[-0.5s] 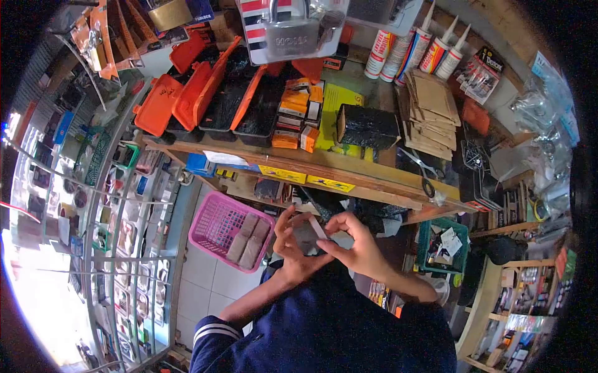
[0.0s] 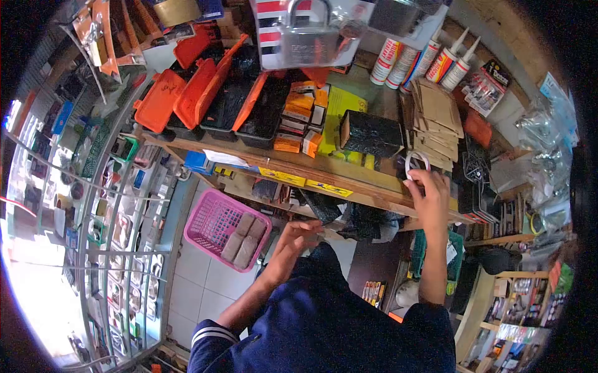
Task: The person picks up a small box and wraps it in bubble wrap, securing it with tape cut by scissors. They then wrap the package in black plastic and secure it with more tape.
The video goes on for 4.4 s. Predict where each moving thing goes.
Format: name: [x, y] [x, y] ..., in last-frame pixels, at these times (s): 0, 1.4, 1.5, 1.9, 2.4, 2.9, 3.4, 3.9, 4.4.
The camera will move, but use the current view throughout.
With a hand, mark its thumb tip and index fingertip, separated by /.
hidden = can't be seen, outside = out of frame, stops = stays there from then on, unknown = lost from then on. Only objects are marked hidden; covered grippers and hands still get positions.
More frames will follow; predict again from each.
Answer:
left hand: [300, 239]/[310, 226] [389, 216]/[368, 179] [386, 196]/[377, 158] [363, 148]/[376, 129] [372, 156]/[387, 133] [373, 155]/[383, 136] [372, 161]/[383, 142] [370, 161]/[380, 145] [370, 160]/[376, 146]
right hand: [408, 183]/[414, 174] [405, 195]/[417, 187] [419, 190]/[426, 182] [429, 200]/[425, 180] [434, 191]/[422, 158] [417, 183]/[402, 150] [409, 181]/[397, 154] [413, 179]/[401, 156] [425, 196]/[417, 174]

